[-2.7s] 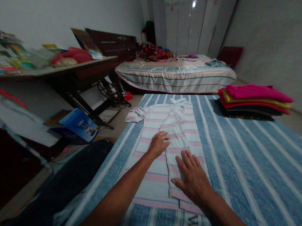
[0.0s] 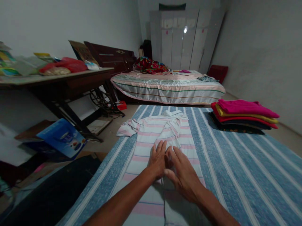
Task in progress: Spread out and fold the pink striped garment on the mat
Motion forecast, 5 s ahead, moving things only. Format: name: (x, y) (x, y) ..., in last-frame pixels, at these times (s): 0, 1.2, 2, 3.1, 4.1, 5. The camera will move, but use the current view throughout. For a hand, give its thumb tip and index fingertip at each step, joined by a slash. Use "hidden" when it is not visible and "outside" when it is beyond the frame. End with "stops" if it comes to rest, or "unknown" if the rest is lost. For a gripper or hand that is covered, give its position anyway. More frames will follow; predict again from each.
left hand: (173, 160)/(172, 147) (187, 213)/(174, 178) outside/(177, 188) outside/(177, 188) outside/(177, 189) outside/(178, 195)

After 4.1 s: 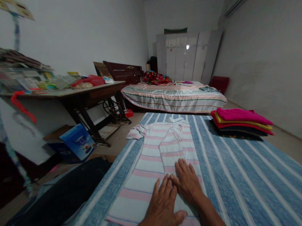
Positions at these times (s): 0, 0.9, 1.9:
left hand: (186, 216)/(179, 184) (190, 222)/(180, 189) (190, 224)/(182, 192)
right hand: (172, 176)/(175, 164) (173, 177)/(176, 165) (191, 165)/(188, 159)

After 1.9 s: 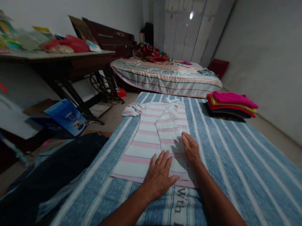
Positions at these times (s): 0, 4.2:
pink and white striped shirt: (159, 137) (172, 141)
left hand: (178, 178)/(173, 158) (162, 186)/(167, 182)
right hand: (184, 137)/(180, 134) (184, 97)/(186, 96)

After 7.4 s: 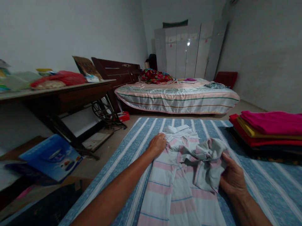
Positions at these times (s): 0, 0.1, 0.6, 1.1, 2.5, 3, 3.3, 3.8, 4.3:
left hand: (164, 140)/(166, 138) (168, 144)/(169, 140) (170, 144)/(169, 140) (163, 132)/(163, 133) (161, 127)/(162, 128) (165, 131)/(167, 132) (169, 127)/(168, 123) (174, 127)/(175, 125) (182, 132)/(184, 131)

